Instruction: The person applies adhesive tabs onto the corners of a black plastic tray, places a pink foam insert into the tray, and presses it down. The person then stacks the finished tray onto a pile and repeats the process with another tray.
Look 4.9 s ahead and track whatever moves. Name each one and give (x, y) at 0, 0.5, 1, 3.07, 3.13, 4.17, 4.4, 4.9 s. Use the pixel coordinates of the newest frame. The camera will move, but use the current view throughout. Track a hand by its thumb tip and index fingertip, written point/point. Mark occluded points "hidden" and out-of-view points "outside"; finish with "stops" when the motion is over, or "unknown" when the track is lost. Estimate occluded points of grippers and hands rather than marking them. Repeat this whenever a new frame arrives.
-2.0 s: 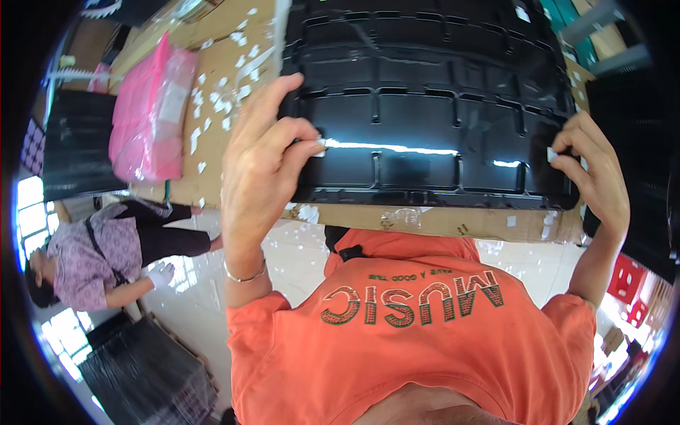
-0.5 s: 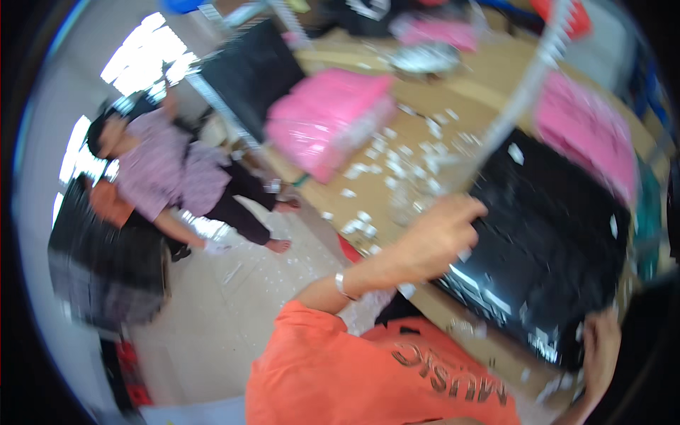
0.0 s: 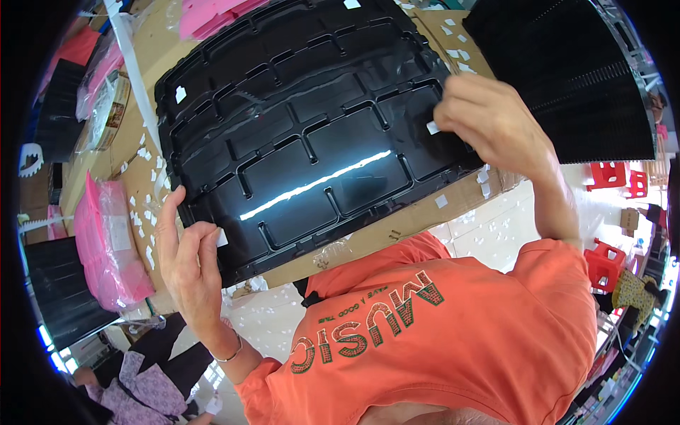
white tab backing paper: (181, 95) (181, 95) (181, 95) (179, 102) (177, 103) (185, 100) (185, 100) (106, 161)
left hand: (209, 232)/(206, 232) (213, 230)/(209, 230) (139, 199)/(134, 190) (175, 96)/(172, 95) (174, 97)/(171, 95) (181, 93)/(175, 93) (183, 94)/(176, 94) (115, 183)/(110, 175)
right hand: (449, 124)/(456, 123) (488, 98)/(470, 71) outside (446, 17)/(443, 14) (473, 34)/(466, 28) (439, 23)/(432, 14) (428, 31)/(421, 23) (460, 1)/outside

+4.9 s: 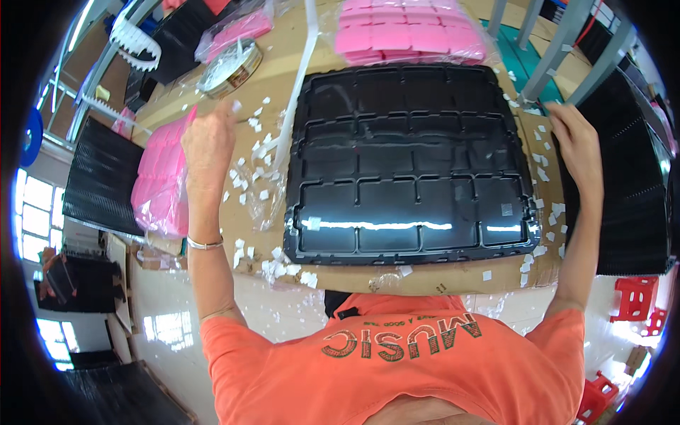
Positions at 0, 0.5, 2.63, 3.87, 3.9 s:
pink foam insert: (406, 25) (402, 27) (406, 127) (408, 155) (410, 155)
left hand: (229, 129)/(227, 120) (354, 57)/(350, 46) (302, 203)/(312, 192) (290, 224)/(300, 218) (292, 224)/(303, 219)
right hand: (554, 118)/(551, 107) (464, 52)/(459, 36) (518, 189)/(521, 181) (530, 214)/(518, 200) (530, 216)/(517, 202)

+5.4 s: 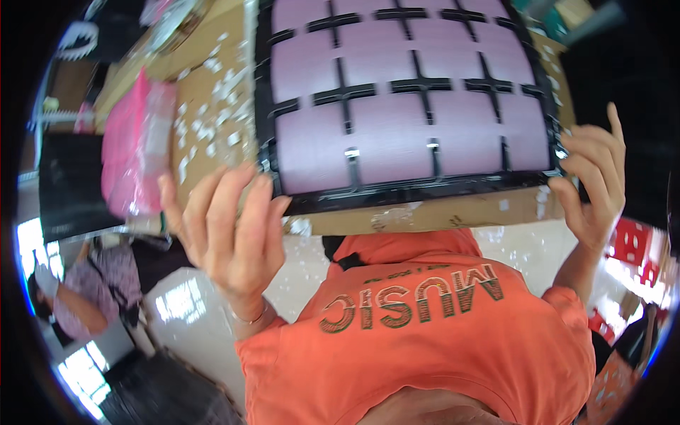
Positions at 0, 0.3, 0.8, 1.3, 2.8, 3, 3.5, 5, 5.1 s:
pink foam insert: (402, 69) (397, 67) (420, 65) (400, 67) (397, 70) (403, 66) (402, 66) (397, 61) (397, 61)
left hand: (274, 196)/(261, 180) (361, 221)/(311, 164) (352, 219)/(293, 164) (339, 222)/(282, 166) (294, 33)/(275, 19) (301, 33)/(274, 16) (309, 24)/(294, 6) (266, 34)/(256, 24) (258, 39)/(248, 31)
right hand: (544, 183)/(571, 163) (528, 190)/(555, 138) (518, 205)/(530, 134) (529, 200)/(541, 128) (480, 15)/outside (480, 12)/outside (484, 22)/outside (510, 17)/(510, 0) (518, 18)/(517, 6)

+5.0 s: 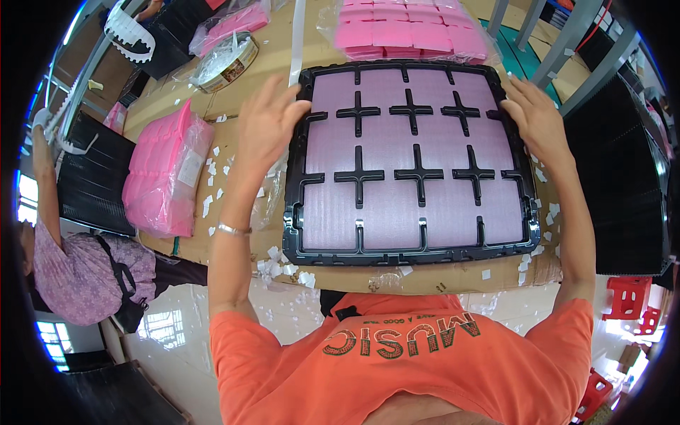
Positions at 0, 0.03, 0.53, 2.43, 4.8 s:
black plastic tray: (409, 151) (409, 151) (408, 151) (656, 175) hidden
white strip of adhesive tabs: (297, 32) (297, 32) (297, 32) (297, 32) outside
left hand: (306, 109)/(298, 96) (299, 112)/(291, 101) (285, 141)/(290, 140) (645, 159)/(655, 168) (209, 105)/(217, 110)
right hand: (504, 107)/(507, 90) (511, 108)/(512, 95) (522, 123)/(519, 130) unknown

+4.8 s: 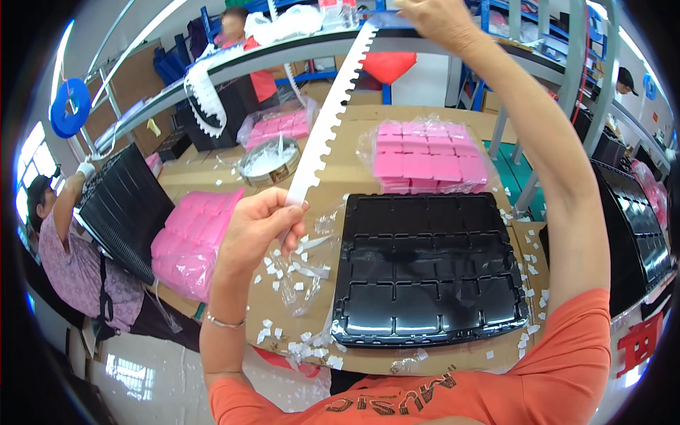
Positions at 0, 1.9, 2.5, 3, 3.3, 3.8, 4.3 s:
white strip of adhesive tabs: (329, 117) (349, 176) (314, 215) (340, 182) (344, 168) (340, 157) (339, 134)
left hand: (299, 203)/(302, 208) (344, 233)/(345, 228) (319, 211)/(322, 212) (336, 225)/(342, 223) (336, 227)/(339, 221) (324, 210)/(329, 209) (323, 219)/(328, 218)
right hand: (407, 13)/(409, 6) (358, 207)/(361, 203) (370, 302)/(378, 292) (362, 234)/(367, 226) (340, 188)/(350, 200) (478, 210)/(481, 204) (485, 212)/(486, 201)

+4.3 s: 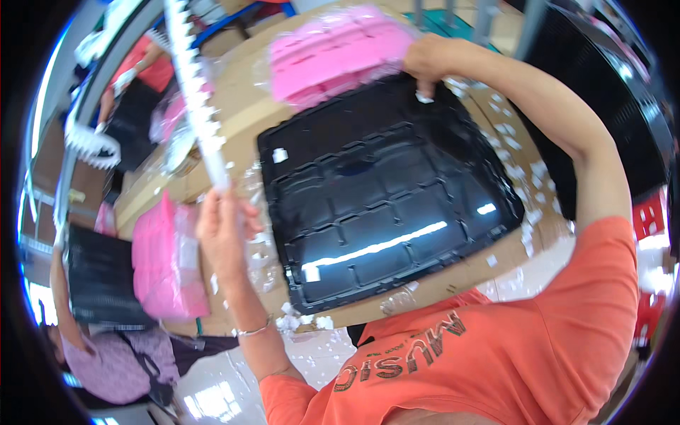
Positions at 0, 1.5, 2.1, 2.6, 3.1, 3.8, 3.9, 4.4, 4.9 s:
white strip of adhesive tabs: (194, 90) (250, 136) stops
white adhesive tab: hidden (498, 187) (488, 198) (488, 198) (488, 198) (488, 200) (489, 201) (490, 201) hidden
left hand: (228, 189)/(237, 181) (219, 197)/(205, 182) (279, 247)/(256, 216) (307, 248)/(277, 210) (299, 272)/(299, 259) (299, 272)/(299, 264) (299, 272)/(299, 265) (299, 266)/(296, 264) (295, 263)/(294, 255)
right hand: (432, 88)/(430, 76) (497, 175)/(498, 166) (491, 179)/(493, 163) (504, 152)/(505, 145) (504, 185)/(500, 179) (508, 185)/(495, 183) (508, 185)/(495, 183) (493, 188)/(499, 187) (546, 243)/(535, 235)

